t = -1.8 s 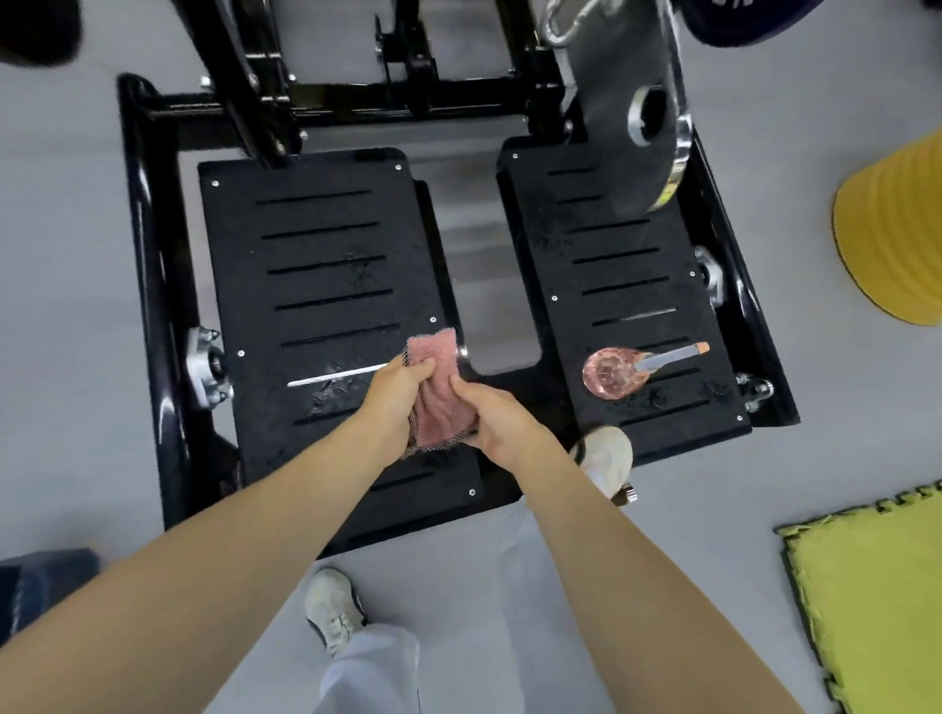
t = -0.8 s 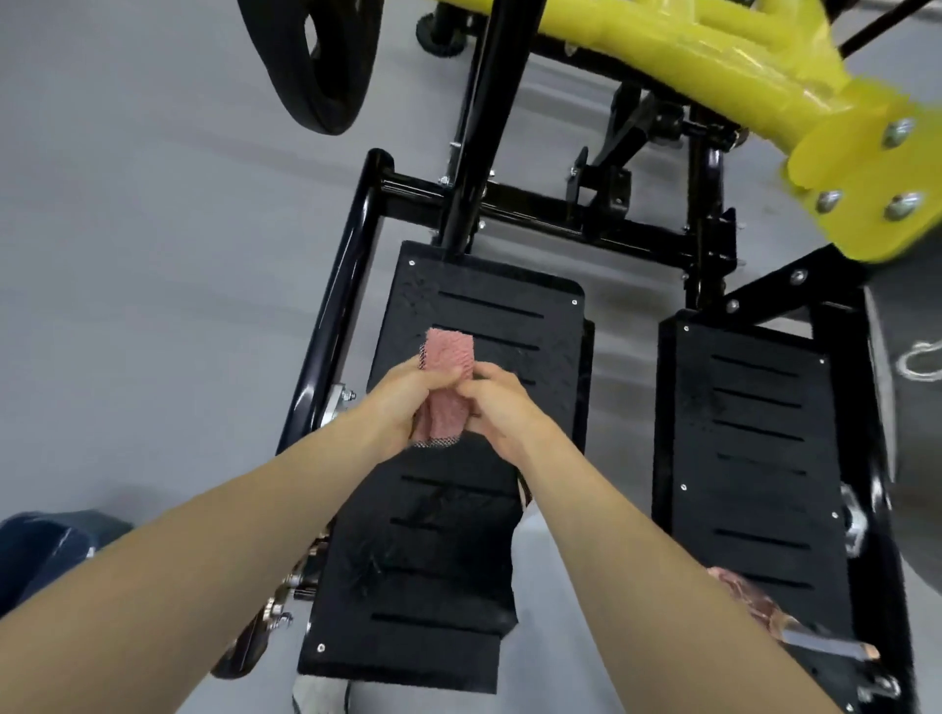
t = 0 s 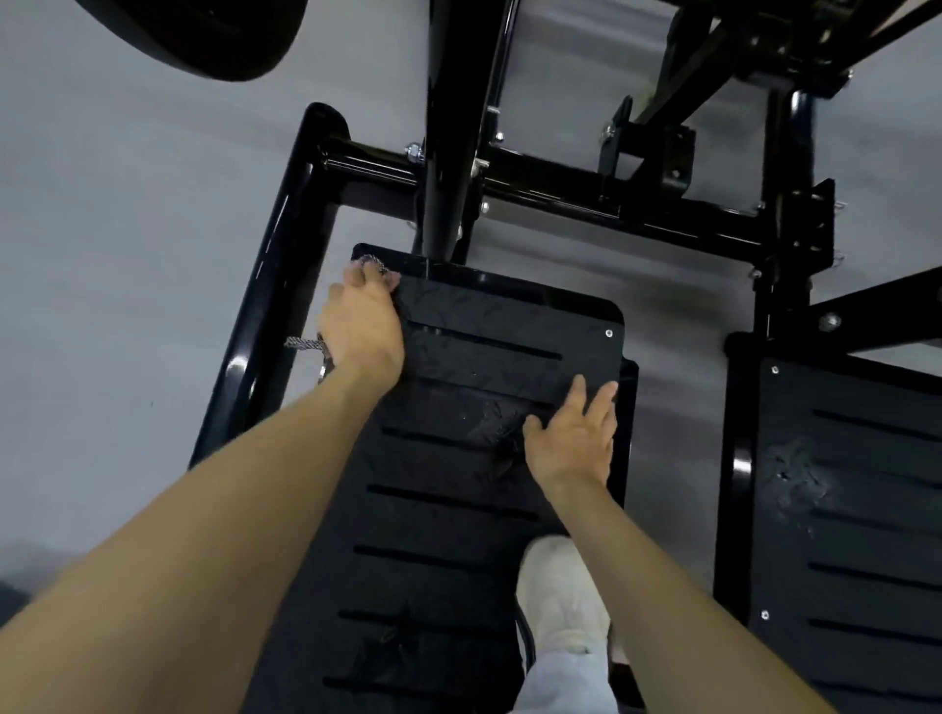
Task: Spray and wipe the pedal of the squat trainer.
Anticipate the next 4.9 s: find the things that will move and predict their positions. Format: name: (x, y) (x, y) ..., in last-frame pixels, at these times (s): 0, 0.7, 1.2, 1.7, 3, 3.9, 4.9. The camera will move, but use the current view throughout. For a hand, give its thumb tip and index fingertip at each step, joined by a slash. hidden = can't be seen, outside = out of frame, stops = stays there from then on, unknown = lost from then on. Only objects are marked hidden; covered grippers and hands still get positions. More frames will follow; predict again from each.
pink cleaning cloth: (368, 277) (473, 330) (471, 314) (522, 329) (565, 342) (452, 350) (358, 315)
left hand: (365, 307)/(366, 271) (457, 359)/(507, 318) (455, 357)/(502, 306) (496, 373)/(547, 326) (555, 380)/(603, 326) (440, 391)/(490, 332) (345, 364)/(376, 292)
right hand: (534, 413)/(589, 371) (539, 421)/(593, 391) (560, 434)/(603, 400) (567, 444)/(604, 397) (595, 472)/(640, 428) (538, 477)/(587, 420) (506, 465)/(550, 411)

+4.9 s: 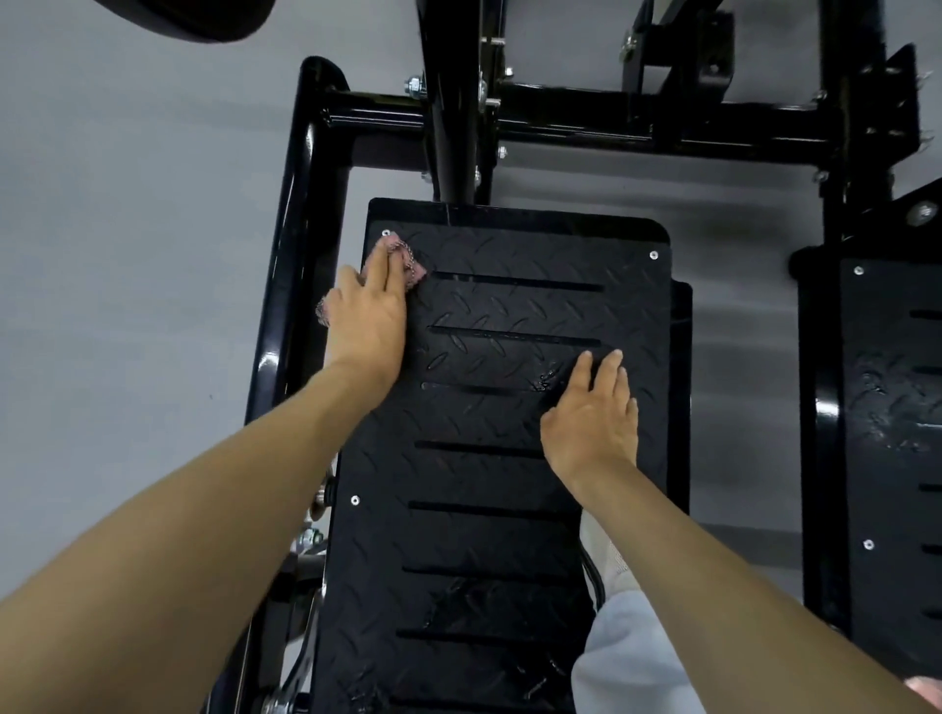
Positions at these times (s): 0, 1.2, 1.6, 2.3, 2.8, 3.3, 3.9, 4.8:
pink cleaning cloth: (383, 271) (379, 329) (384, 338) (527, 386) (571, 385) (588, 394) (604, 324) (508, 359)
left hand: (376, 324)/(397, 244) (376, 382)/(409, 311) (368, 385)/(398, 308) (511, 419)/(571, 377) (543, 408)/(608, 386) (556, 399)/(627, 399) (579, 344)/(641, 301) (484, 383)/(531, 336)
right hand: (555, 407)/(596, 346) (569, 428)/(608, 359) (592, 442)/(627, 378) (673, 432)/(670, 377) (683, 443)/(667, 383) (683, 437)/(663, 390) (720, 460)/(733, 402) (656, 462)/(676, 405)

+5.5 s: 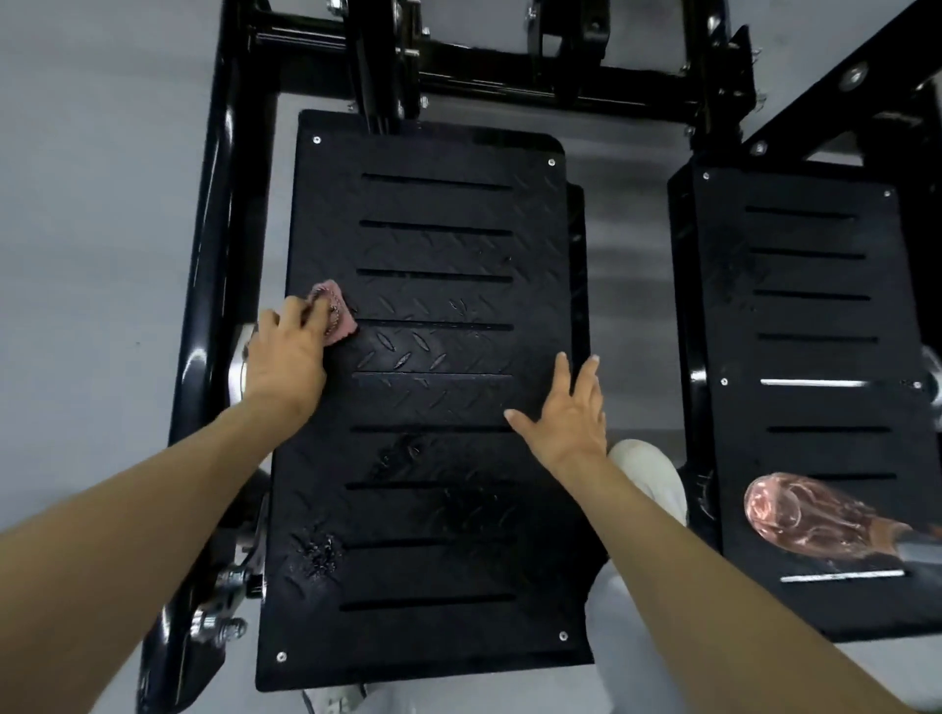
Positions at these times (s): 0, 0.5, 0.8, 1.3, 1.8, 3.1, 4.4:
pink cleaning cloth: (319, 314) (351, 288) (394, 249) (477, 251) (481, 275) (421, 352) (398, 355)
left hand: (303, 366)/(319, 296) (355, 344)/(344, 277) (387, 289)/(391, 227) (459, 280)/(483, 232) (472, 308)/(492, 250) (385, 372)/(440, 326) (386, 397)/(410, 339)
right hand: (510, 409)/(567, 349) (519, 407)/(564, 338) (540, 388)/(580, 324) (539, 390)/(592, 312) (543, 383)/(594, 325) (497, 425)/(549, 345) (518, 387)/(549, 346)

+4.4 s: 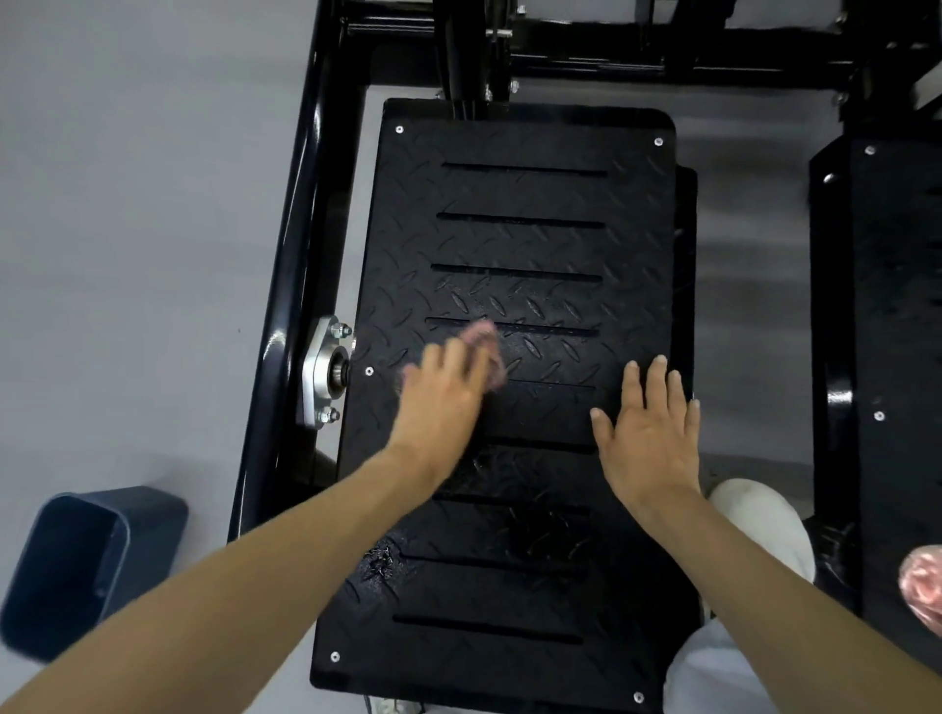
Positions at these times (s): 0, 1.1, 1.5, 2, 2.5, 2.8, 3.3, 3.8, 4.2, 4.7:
pink cleaning cloth: (468, 358) (609, 416) (635, 383) (644, 302) (570, 353) (573, 439) (524, 431) (461, 446) (434, 455) (444, 458)
left hand: (453, 401)/(482, 341) (568, 427)/(632, 412) (608, 396)/(675, 372) (627, 337)/(670, 280) (555, 385)/(589, 335) (556, 467)/(611, 440) (485, 460)/(535, 414) (427, 472)/(482, 425) (400, 495)/(441, 439) (428, 506)/(454, 444)
right hand: (601, 403)/(642, 357) (677, 421)/(691, 375) (693, 406)/(698, 386) (724, 377)/(692, 387) (675, 462)/(685, 389) (627, 460)/(675, 399) (597, 478)/(627, 412) (590, 467)/(612, 411) (585, 458)/(611, 413) (590, 457)/(612, 413)

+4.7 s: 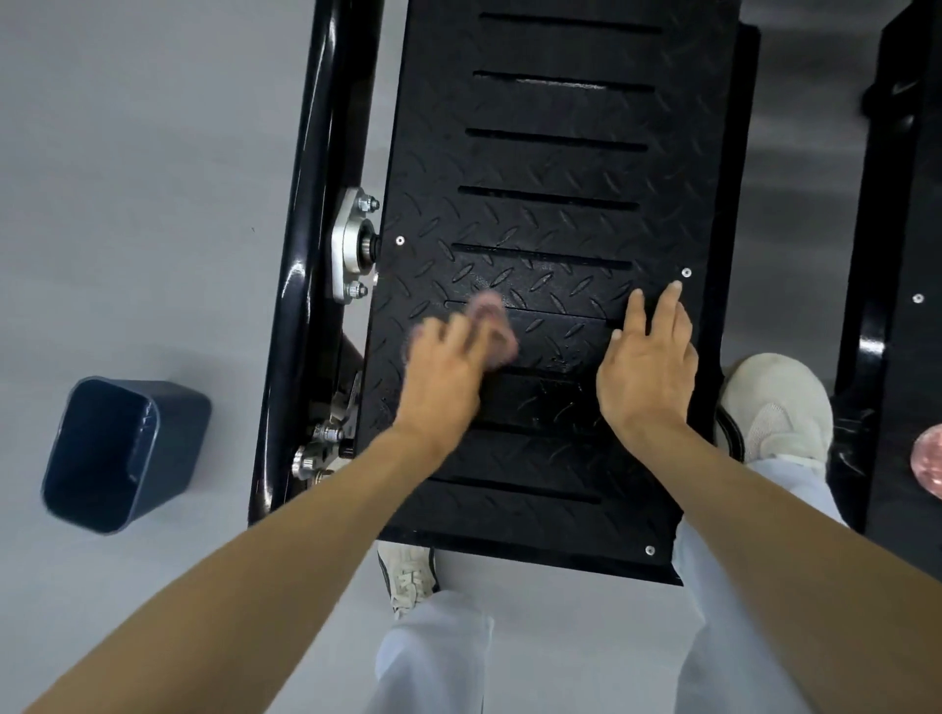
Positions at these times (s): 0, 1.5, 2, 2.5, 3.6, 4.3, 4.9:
pink cleaning cloth: (474, 331) (593, 366) (668, 359) (634, 430) (575, 452) (453, 426) (432, 465)
left hand: (457, 377)/(485, 317) (567, 392)/(628, 347) (637, 387)/(703, 350) (600, 449)/(661, 430) (565, 482)/(611, 441) (424, 453)/(472, 406) (401, 500)/(446, 445)
right hand: (622, 330)/(647, 289) (669, 416)/(689, 346) (700, 439)/(718, 385) (696, 459)/(733, 392) (636, 508)/(655, 418) (540, 497)/(611, 408) (534, 508)/(591, 418)

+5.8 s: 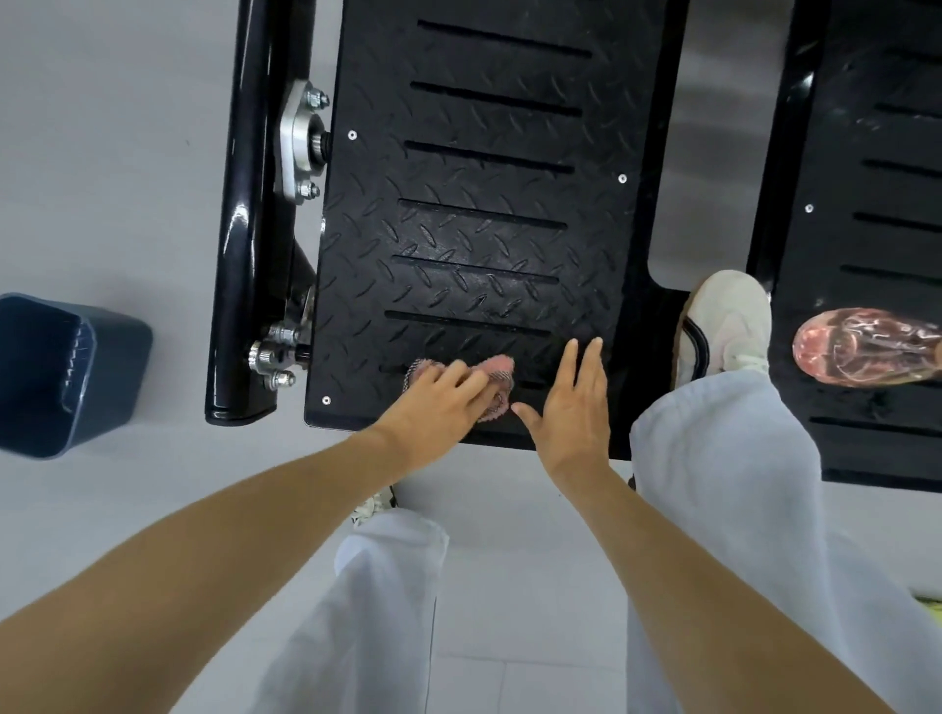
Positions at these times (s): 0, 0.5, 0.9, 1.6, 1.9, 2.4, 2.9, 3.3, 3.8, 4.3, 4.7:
pink cleaning cloth: (469, 386) (505, 371) (528, 293) (588, 342) (543, 415) (502, 404) (451, 408) (331, 375) (440, 414) (390, 383) (519, 397)
left hand: (443, 420)/(484, 376) (488, 395)/(535, 359) (514, 321)/(554, 273) (576, 364)/(620, 327) (519, 427)/(560, 426) (467, 453)/(504, 399) (449, 463)/(451, 387) (298, 428)/(318, 366) (420, 471)/(450, 405) (366, 424)/(392, 381) (515, 415)/(537, 371)
right hand: (519, 395)/(580, 336) (574, 399)/(586, 348) (605, 394)/(598, 359) (631, 396)/(643, 346) (612, 409)/(620, 359) (570, 420)/(586, 365) (540, 436)/(561, 368) (509, 421)/(528, 355) (513, 428)/(531, 359) (534, 419)/(554, 353) (559, 429)/(593, 373)

